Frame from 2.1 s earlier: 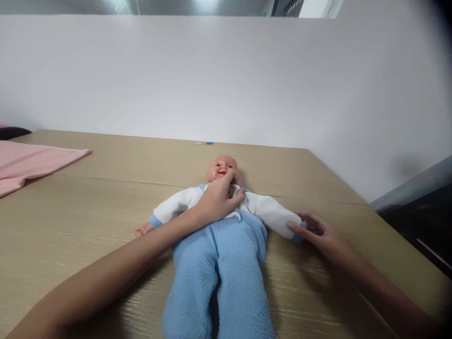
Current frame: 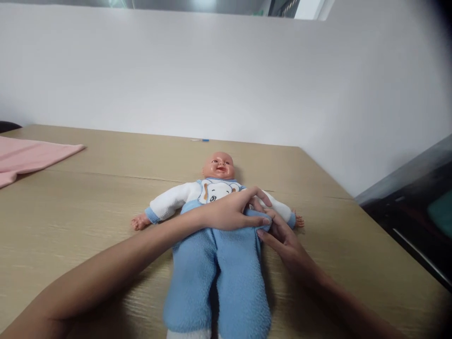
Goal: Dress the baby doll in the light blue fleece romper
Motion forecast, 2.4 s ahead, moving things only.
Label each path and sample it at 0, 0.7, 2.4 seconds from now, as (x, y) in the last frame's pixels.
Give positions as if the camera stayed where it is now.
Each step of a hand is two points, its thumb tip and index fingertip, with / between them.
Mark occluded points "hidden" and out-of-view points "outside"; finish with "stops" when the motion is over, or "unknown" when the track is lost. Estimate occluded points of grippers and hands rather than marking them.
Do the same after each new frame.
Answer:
baby doll in light blue fleece romper: (218, 230) (217, 231) (199, 231)
left hand: (269, 222)/(271, 207) (256, 211)/(263, 199) (189, 157)/(201, 169)
right hand: (256, 226)/(257, 222) (255, 230)/(259, 213) (224, 214)/(218, 204)

